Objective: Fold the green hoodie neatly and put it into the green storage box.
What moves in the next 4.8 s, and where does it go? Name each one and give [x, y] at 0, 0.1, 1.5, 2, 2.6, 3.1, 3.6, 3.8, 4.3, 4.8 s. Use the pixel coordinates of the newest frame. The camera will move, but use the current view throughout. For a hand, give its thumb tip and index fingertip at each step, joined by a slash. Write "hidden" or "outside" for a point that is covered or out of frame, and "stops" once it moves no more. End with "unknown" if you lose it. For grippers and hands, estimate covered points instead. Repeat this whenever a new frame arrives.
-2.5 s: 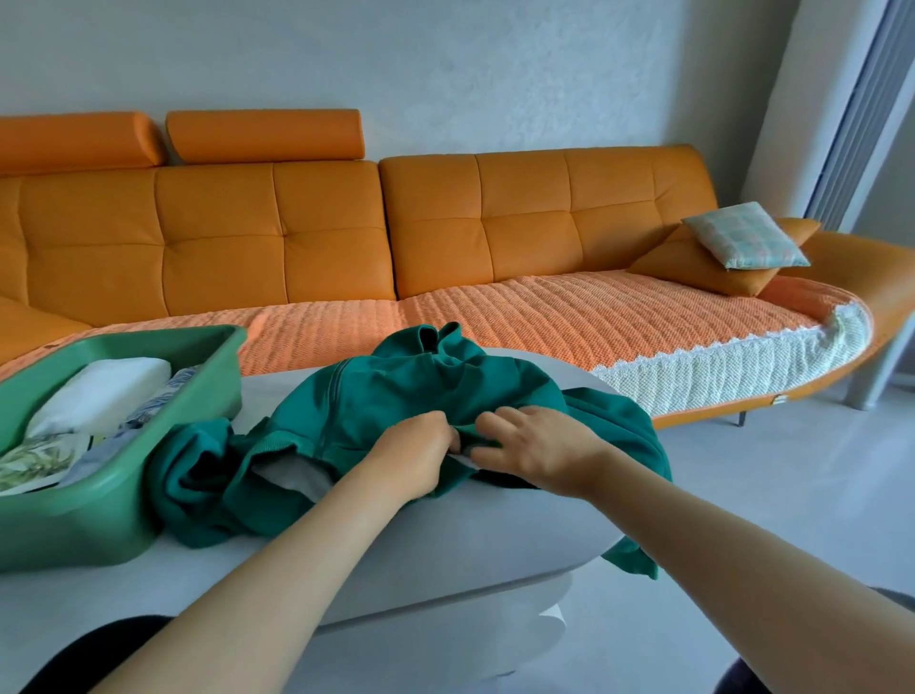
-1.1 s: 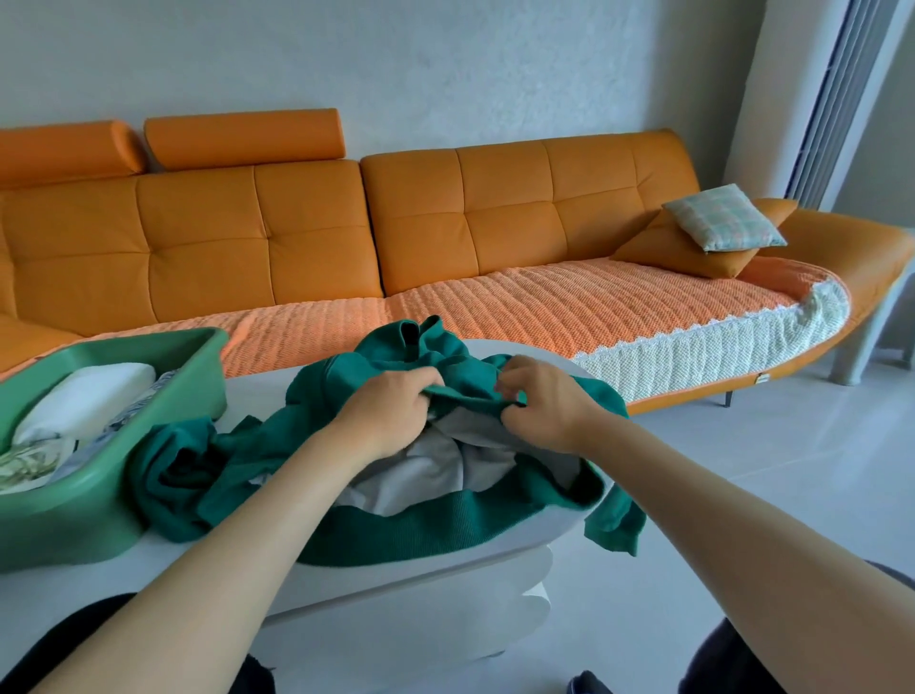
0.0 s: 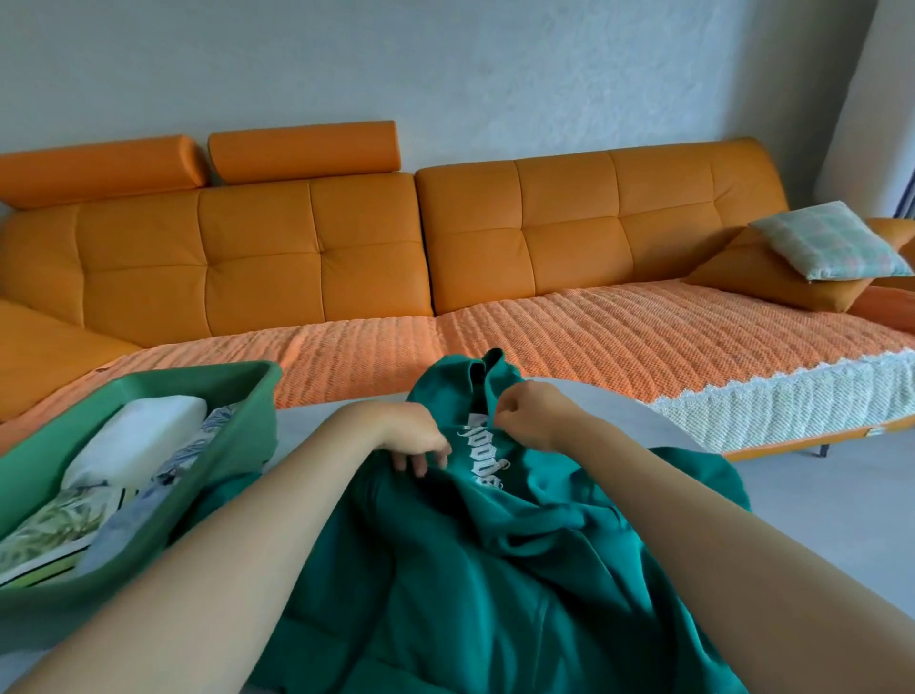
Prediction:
green zip hoodie: [472, 551] [471, 524] [481, 470] [503, 474] [523, 476] [461, 468] [448, 481] [462, 488] [447, 508] [452, 481]
left hand: [445, 448]/[441, 463] [432, 392]/[435, 407] [482, 364]/[476, 354] [530, 390]/[514, 374] [569, 423]/[537, 378] [391, 394]/[389, 394] [326, 434]/[333, 430] [335, 492]/[344, 478] [307, 486]/[307, 481] [288, 375]/[301, 356]
right hand: [505, 416]/[499, 426] [510, 394]/[497, 402] [510, 367]/[508, 357] [558, 372]/[577, 368] [541, 386]/[538, 372] [430, 384]/[424, 378] [406, 420]/[384, 406] [433, 467]/[436, 464] [381, 443]/[342, 444] [417, 351]/[404, 348]

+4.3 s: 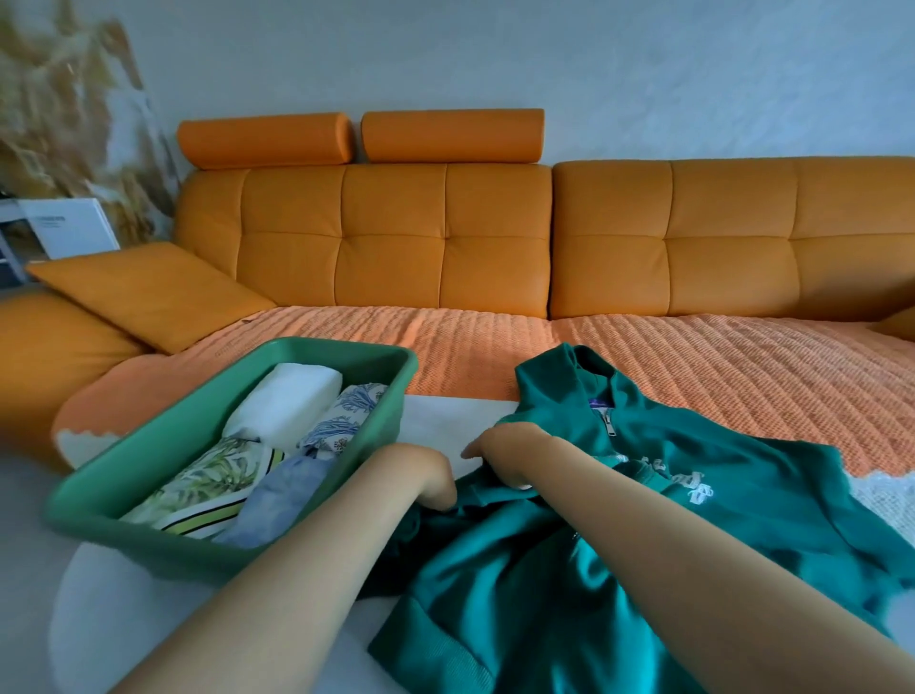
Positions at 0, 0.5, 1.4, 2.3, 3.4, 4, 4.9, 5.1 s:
green zip hoodie: [579, 551] [593, 525] [574, 517] [558, 550] [570, 573] [594, 596] [607, 614] [604, 604]
left hand: [438, 491]/[433, 482] [440, 375]/[449, 354] [485, 473]/[475, 439] [474, 480]/[482, 478] [405, 680]/[403, 614] outside outside outside
right hand: [512, 460]/[468, 449] [565, 369]/[547, 362] [511, 427]/[537, 417] [508, 474]/[496, 453] [543, 683]/[525, 630] outside/[724, 660] outside/[872, 594] [877, 664]/[841, 594]

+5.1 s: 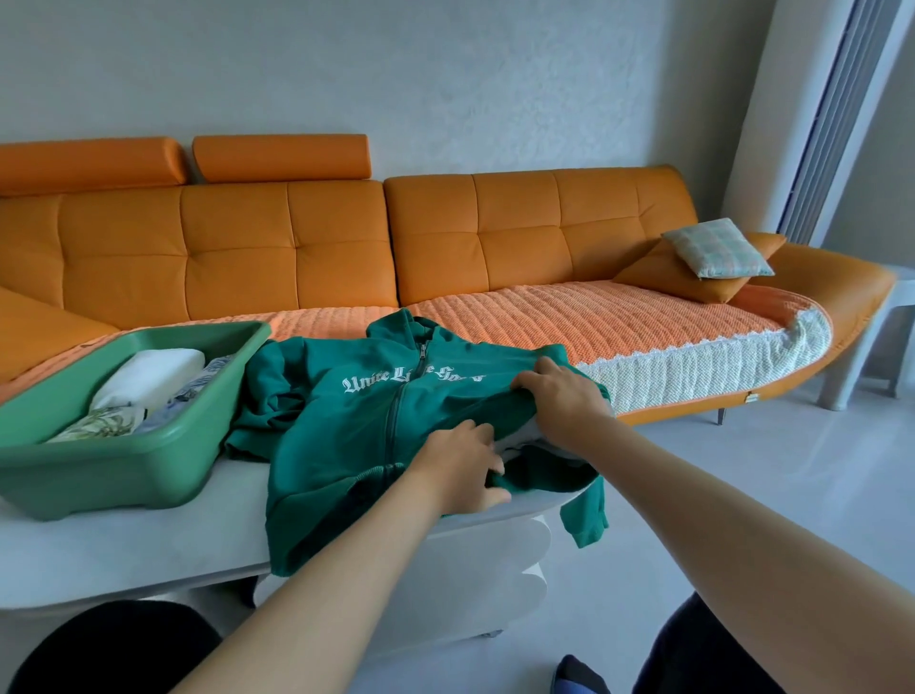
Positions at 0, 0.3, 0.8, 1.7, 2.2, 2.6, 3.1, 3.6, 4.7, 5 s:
green zip hoodie: [397, 418] [398, 417] [409, 419] [399, 432] [395, 428] [394, 430] [384, 439] [399, 451] [426, 460] [417, 457]
left hand: [508, 485]/[501, 472] [494, 456]/[487, 455] [470, 503]/[478, 514] [346, 503]/[377, 470] [324, 499]/[350, 480] [352, 532]/[348, 526] [181, 531]/[180, 554] [358, 537]/[343, 526] [434, 426]/[429, 395] [410, 464]/[366, 431]
right hand: [527, 403]/[514, 379] [533, 432]/[506, 393] [588, 469]/[568, 458] [420, 471]/[442, 441] [407, 479]/[397, 470] [436, 438]/[424, 441] [436, 450]/[411, 444] [424, 495]/[419, 459] [458, 434]/[462, 400] [452, 444]/[455, 424]

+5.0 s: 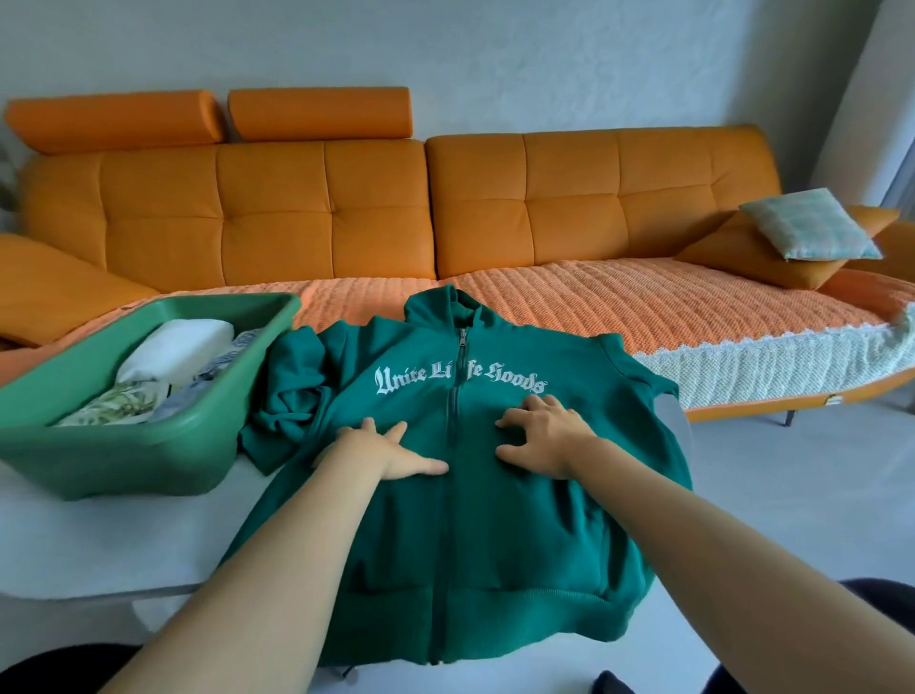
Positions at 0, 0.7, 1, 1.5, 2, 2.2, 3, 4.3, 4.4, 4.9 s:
green zip hoodie: [455, 458] [459, 432] [465, 425] [466, 422] [462, 416] [460, 420] [458, 405] [459, 423] [458, 415] [455, 422]
left hand: [448, 467]/[399, 423] [438, 339]/[434, 331] [439, 301]/[432, 279] [410, 291]/[415, 268] [395, 356]/[423, 350] [423, 351]/[408, 380] [401, 311]/[416, 301] [434, 320]/[418, 332] [424, 310]/[396, 320] [424, 401]/[424, 381]
right hand: [495, 447]/[499, 421] [459, 347]/[464, 338] [480, 303]/[476, 305] [489, 304]/[479, 302] [525, 351]/[517, 356] [502, 359]/[502, 356] [500, 305]/[501, 276] [477, 366]/[499, 350] [482, 337]/[496, 332] [527, 391]/[515, 376]

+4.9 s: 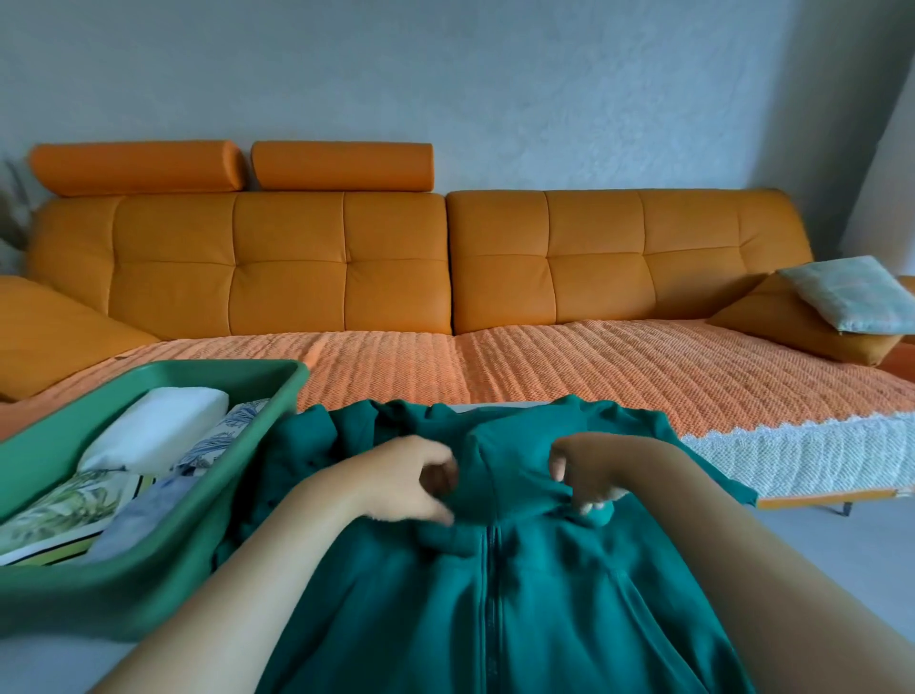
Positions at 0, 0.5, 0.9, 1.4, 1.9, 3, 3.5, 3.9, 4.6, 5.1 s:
green zip hoodie: [490, 544] [493, 565] [496, 566] [495, 550] [493, 522] [493, 525] [495, 526] [495, 525] [482, 542] [443, 548]
left hand: [453, 518]/[455, 492] [446, 479]/[426, 465] [408, 476]/[447, 480] [427, 430]/[427, 404] [419, 366]/[420, 350] [469, 446]/[468, 449] [460, 473]/[473, 463] [472, 456]/[486, 470] [346, 406]/[369, 400] [280, 437]/[285, 393]
right hand: [580, 503]/[561, 478] [528, 511]/[517, 533] [540, 530]/[520, 478] [553, 427]/[557, 397] [546, 383]/[541, 356] [600, 447]/[585, 447] [553, 480]/[536, 468] [546, 458]/[549, 463] [392, 459]/[382, 434] [303, 434]/[298, 426]

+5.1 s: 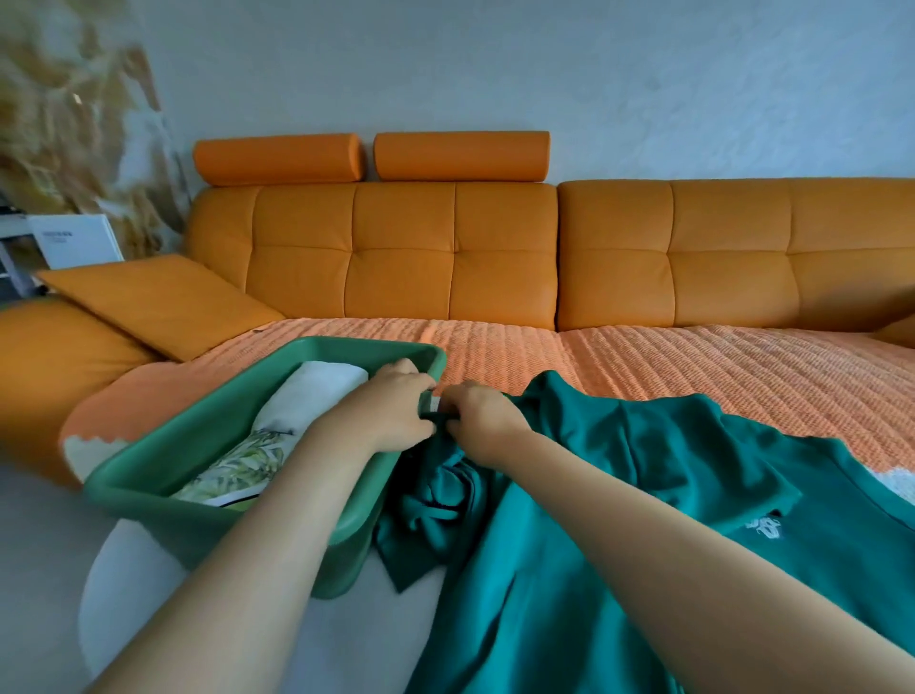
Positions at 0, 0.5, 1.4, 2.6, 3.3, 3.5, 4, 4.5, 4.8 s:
green zip hoodie: [600, 558] [642, 545] [658, 557] [653, 560] [623, 547] [627, 540] [604, 537] [614, 520] [644, 524]
left hand: [436, 420]/[436, 377] [434, 361]/[468, 346] [555, 434]/[541, 426] [517, 476]/[545, 489] [486, 457]/[484, 446] [472, 440]/[472, 442] [478, 441]/[472, 433] [495, 423]/[499, 396] [538, 456]/[504, 405]
right hand: [452, 419]/[445, 411] [575, 369]/[572, 367] [671, 437]/[658, 433] [667, 472]/[615, 451] [517, 392]/[521, 399] [538, 376]/[541, 381] [484, 369]/[495, 372] [495, 355]/[486, 351] [563, 419]/[556, 402]

